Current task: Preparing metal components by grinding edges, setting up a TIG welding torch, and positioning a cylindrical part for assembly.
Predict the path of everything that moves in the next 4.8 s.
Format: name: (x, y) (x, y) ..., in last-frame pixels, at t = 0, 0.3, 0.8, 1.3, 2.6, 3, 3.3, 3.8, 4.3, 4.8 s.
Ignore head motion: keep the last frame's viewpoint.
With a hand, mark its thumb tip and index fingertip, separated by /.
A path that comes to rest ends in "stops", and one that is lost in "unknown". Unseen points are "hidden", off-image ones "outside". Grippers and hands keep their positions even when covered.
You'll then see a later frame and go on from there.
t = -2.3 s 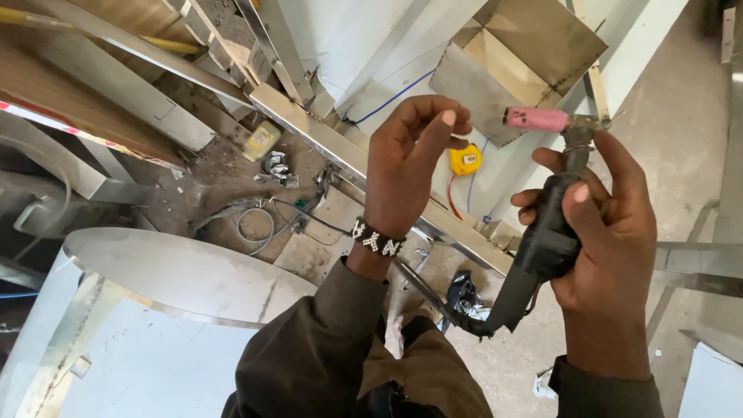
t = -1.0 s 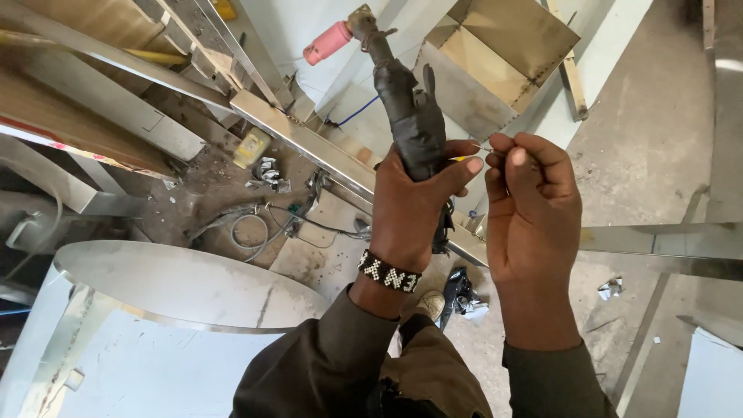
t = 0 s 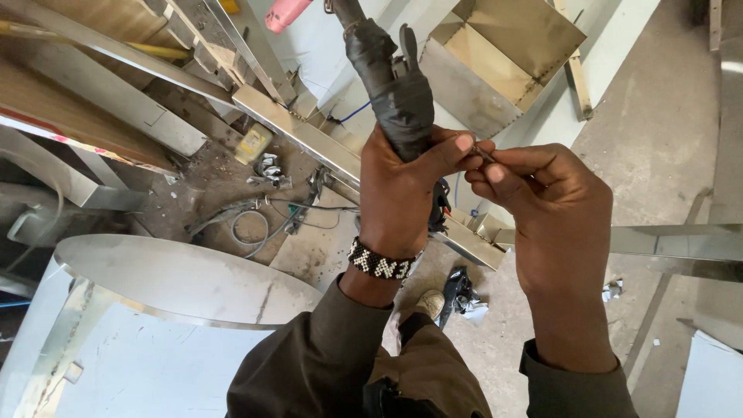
TIG welding torch with pink nozzle: (395, 93) (393, 95) (390, 100) (422, 135) (368, 171) (382, 157) (391, 165) (433, 183) (444, 201) (447, 203)
long black torch back cap: (397, 148) (397, 148) (397, 148) (397, 148) (397, 148) (379, 157) (427, 98) (517, 106) (540, 126) (556, 137)
thin tungsten electrode: (488, 157) (486, 156) (487, 157) (540, 89) hidden hidden hidden hidden hidden hidden
left hand: (472, 140)/(458, 141) (472, 138)/(461, 141) (471, 134)/(459, 141) (469, 199)/(454, 159) (392, 211)/(391, 201) (388, 185)/(404, 180) (408, 191)/(408, 187) (448, 226)/(452, 216) (467, 248)/(457, 241) (467, 252)/(457, 250)
right hand: (489, 167)/(491, 160) (488, 171)/(495, 164) (487, 174)/(494, 163) (552, 98)/(558, 90) (424, 145)/(420, 129) (396, 151)/(410, 137) (441, 115)/(448, 108) (520, 102)/(526, 92) (551, 120)/(555, 111) (568, 119)/(565, 113)

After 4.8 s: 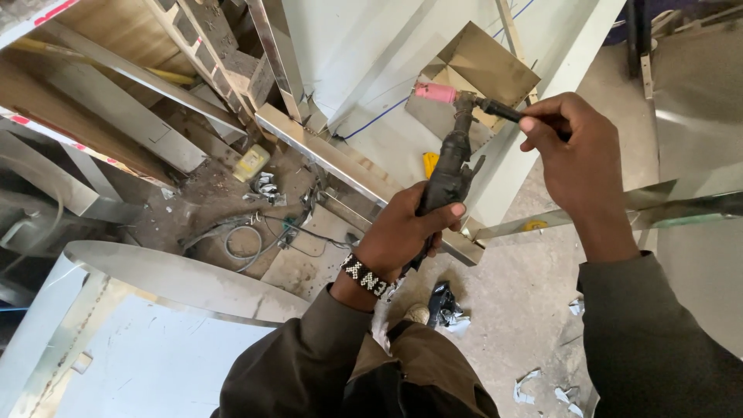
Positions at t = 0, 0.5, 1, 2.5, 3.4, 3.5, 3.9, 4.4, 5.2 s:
TIG welding torch with pink nozzle: (448, 174) (459, 180) (466, 194) (438, 186) (428, 193) (435, 194) (534, 234) (656, 305) (660, 289)
long black torch back cap: (517, 116) (537, 124) (541, 141) (529, 169) (521, 191) (527, 197) (620, 284) outside outside
left hand: (464, 206)/(455, 210) (467, 222)/(452, 226) (468, 235)/(452, 238) (426, 220)/(427, 182) (422, 122)/(435, 101) (438, 122)/(453, 107) (585, 233)/(585, 206) (707, 311)/(689, 304) (701, 285)/(688, 273)
right hand: (526, 118)/(524, 117) (557, 102)/(544, 131) (539, 142)/(545, 131) (520, 165)/(513, 169) (536, 166)/(504, 211) (541, 171)/(510, 215) (647, 259)/(592, 295) outside/(707, 336) outside/(718, 294)

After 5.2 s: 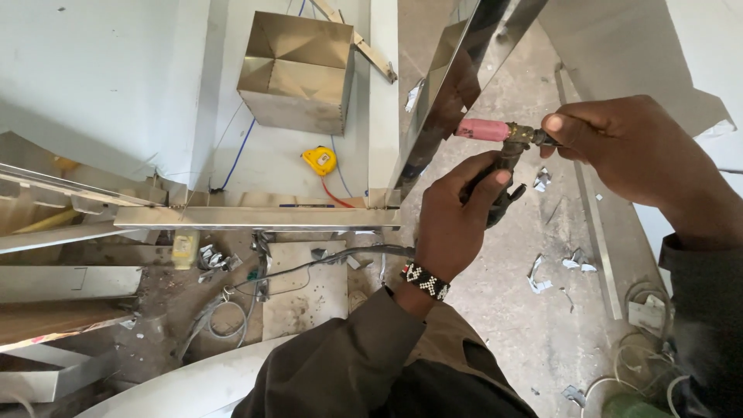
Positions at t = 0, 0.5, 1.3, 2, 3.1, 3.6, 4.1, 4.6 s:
TIG welding torch with pink nozzle: (493, 186) (492, 187) (496, 205) (304, 186) (333, 181) (340, 177) (342, 175) (349, 179)
long black torch back cap: (550, 138) (548, 139) (555, 159) (264, 63) (292, 11) (300, 7) (309, 16) (319, 21)
left hand: (504, 171)/(508, 157) (504, 173)/(506, 157) (500, 194)/(510, 176) (263, 190)/(269, 172) (196, 158)/(198, 140) (207, 151)/(201, 143) (215, 151)/(215, 152) (135, 150)/(197, 117)
right hand: (547, 119)/(545, 158) (545, 118)/(546, 159) (557, 142)/(594, 193) (302, 221)/(315, 144) (325, 207)/(350, 94) (333, 203)/(355, 96) (342, 204)/(363, 106) (341, 202)/(367, 97)

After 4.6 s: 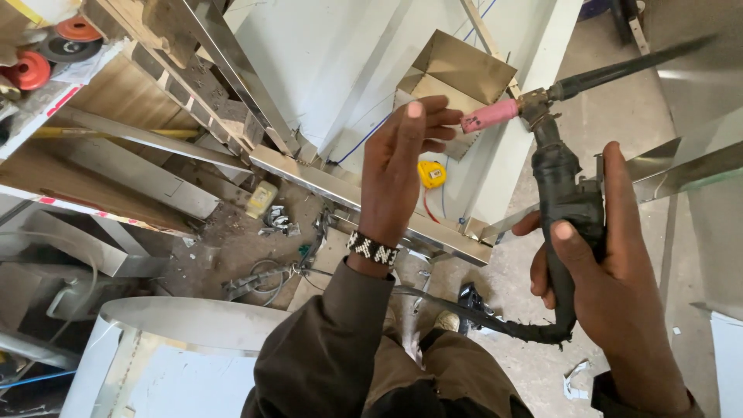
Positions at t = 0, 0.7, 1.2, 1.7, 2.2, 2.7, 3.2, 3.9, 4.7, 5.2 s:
TIG welding torch with pink nozzle: (567, 203) (563, 215) (554, 214) (568, 202) (547, 206) (545, 210) (540, 208) (542, 204) (407, 239) outside
long black torch back cap: (630, 66) (611, 75) (595, 75) (632, 68) (601, 72) (600, 75) (598, 72) (595, 77) (407, 111) hidden
left hand: (416, 111)/(448, 103) (490, 136)/(491, 159) (479, 143)/(477, 152) (342, 149)/(363, 156) (440, 145)/(439, 126) (429, 142)/(436, 136) (429, 138)/(435, 134) (390, 125)/(403, 111) (245, 194)/(260, 189) (234, 394)/(252, 374)
right hand: (559, 220)/(618, 142) (558, 237)/(608, 151) (548, 237)/(602, 151) (563, 215)/(620, 140) (539, 223)/(592, 143) (539, 227)/(591, 148) (535, 223)/(591, 143) (536, 218)/(591, 149) (415, 272)/(423, 179) outside/(264, 413)

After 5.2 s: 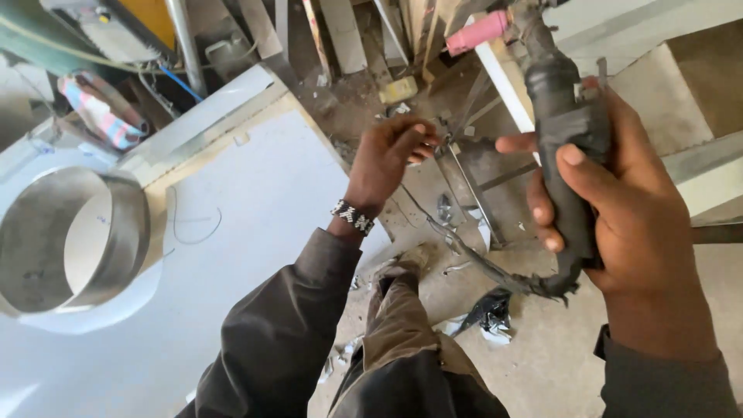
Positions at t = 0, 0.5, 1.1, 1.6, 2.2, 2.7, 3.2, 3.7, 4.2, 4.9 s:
TIG welding torch with pink nozzle: (567, 128) (211, 132) (181, 128) (201, 132) stops
long black torch back cap: hidden hidden (155, 90) (192, 98) stops
rolled steel cylindrical ring: (72, 240) (72, 240) (72, 240) (72, 240) (72, 240) (72, 240) (72, 240) (108, 223) (82, 229) (52, 238)
left hand: (423, 130)/(436, 133) (257, 212)/(263, 153) (213, 137)/(210, 143) (227, 143)/(226, 155) (217, 152)/(206, 161) (177, 200)/(174, 206) (38, 283)/(45, 284) (42, 294)/(45, 308) (27, 296)/(39, 300) outside
right hand: (562, 158)/(564, 88) (183, 173)/(177, 104) (231, 179)/(237, 170) (313, 206)/(315, 205) (352, 208)/(353, 209) (352, 242)/(351, 240) (298, 271)/(298, 270) (115, 287)/(121, 281) (68, 267)/(114, 248) (83, 264)/(92, 261)

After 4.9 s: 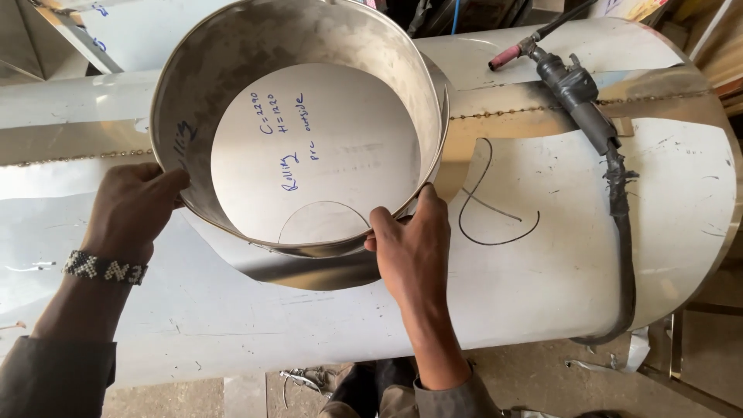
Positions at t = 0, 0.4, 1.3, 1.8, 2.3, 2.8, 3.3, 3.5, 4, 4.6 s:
rolled steel cylindrical ring: (300, 125) (309, 127) (309, 124) (313, 110) (305, 116) (324, 123) (324, 127) (331, 129) (339, 122) (362, 120)
left hand: (184, 185)/(159, 206) (206, 152)/(194, 153) (350, 226)/(330, 222) (322, 211)/(315, 208) (362, 270)/(350, 263) (330, 242)/(319, 244) (167, 109)/(146, 123) (183, 127)/(142, 160) (184, 141)/(189, 145) (213, 144)/(217, 144)
right hand: (387, 216)/(415, 226) (388, 230)/(400, 217) (373, 226)/(399, 213) (317, 310)/(342, 278) (338, 296)/(348, 282) (327, 243)/(347, 242) (317, 252)/(330, 258) (323, 252)/(336, 260) (326, 239)/(330, 259) (113, 204)/(146, 163)

